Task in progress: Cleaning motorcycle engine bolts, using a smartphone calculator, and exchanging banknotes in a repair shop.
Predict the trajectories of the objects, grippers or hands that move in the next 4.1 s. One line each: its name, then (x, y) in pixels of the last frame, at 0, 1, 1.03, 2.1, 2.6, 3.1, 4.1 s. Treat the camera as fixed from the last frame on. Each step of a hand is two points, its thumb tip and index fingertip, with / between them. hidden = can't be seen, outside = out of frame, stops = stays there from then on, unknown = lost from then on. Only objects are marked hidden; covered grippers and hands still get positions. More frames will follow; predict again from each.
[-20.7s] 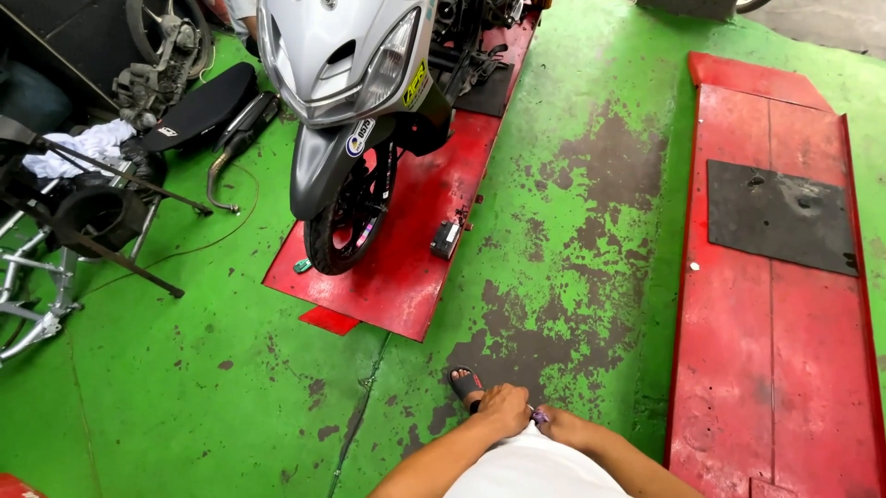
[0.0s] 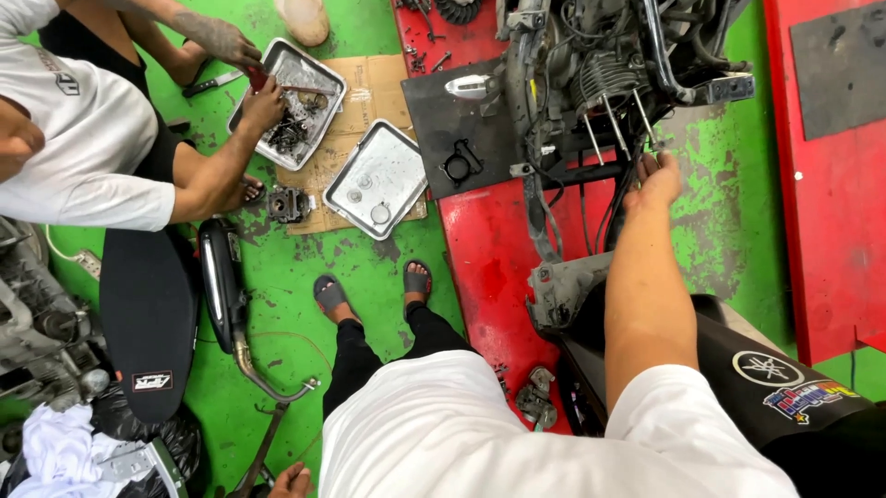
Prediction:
left hand: (308, 472)/(303, 466) (271, 425)/(271, 417) (271, 425)/(270, 417) (266, 421)/(267, 407) (259, 413)/(261, 398) (262, 412)/(264, 398) (263, 408)/(270, 403)
right hand: (665, 152)/(656, 151) (482, 295)/(476, 287) (480, 302)/(474, 293) (476, 370)/(478, 341) (469, 372)/(472, 348) stops

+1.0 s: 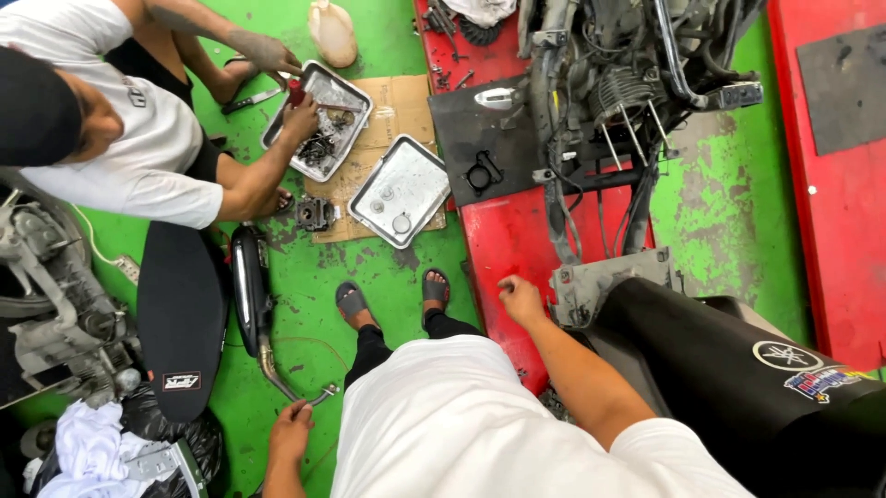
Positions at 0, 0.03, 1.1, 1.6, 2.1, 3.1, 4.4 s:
left hand: (307, 408)/(305, 402) (307, 407)/(305, 402) (299, 408)/(299, 396) (293, 400)/(295, 387) (295, 400)/(297, 387) (296, 396)/(303, 391) (299, 399)/(305, 394)
right hand: (504, 293)/(498, 285) (502, 300)/(496, 292) (498, 366)/(499, 340) (491, 368)/(493, 346) stops

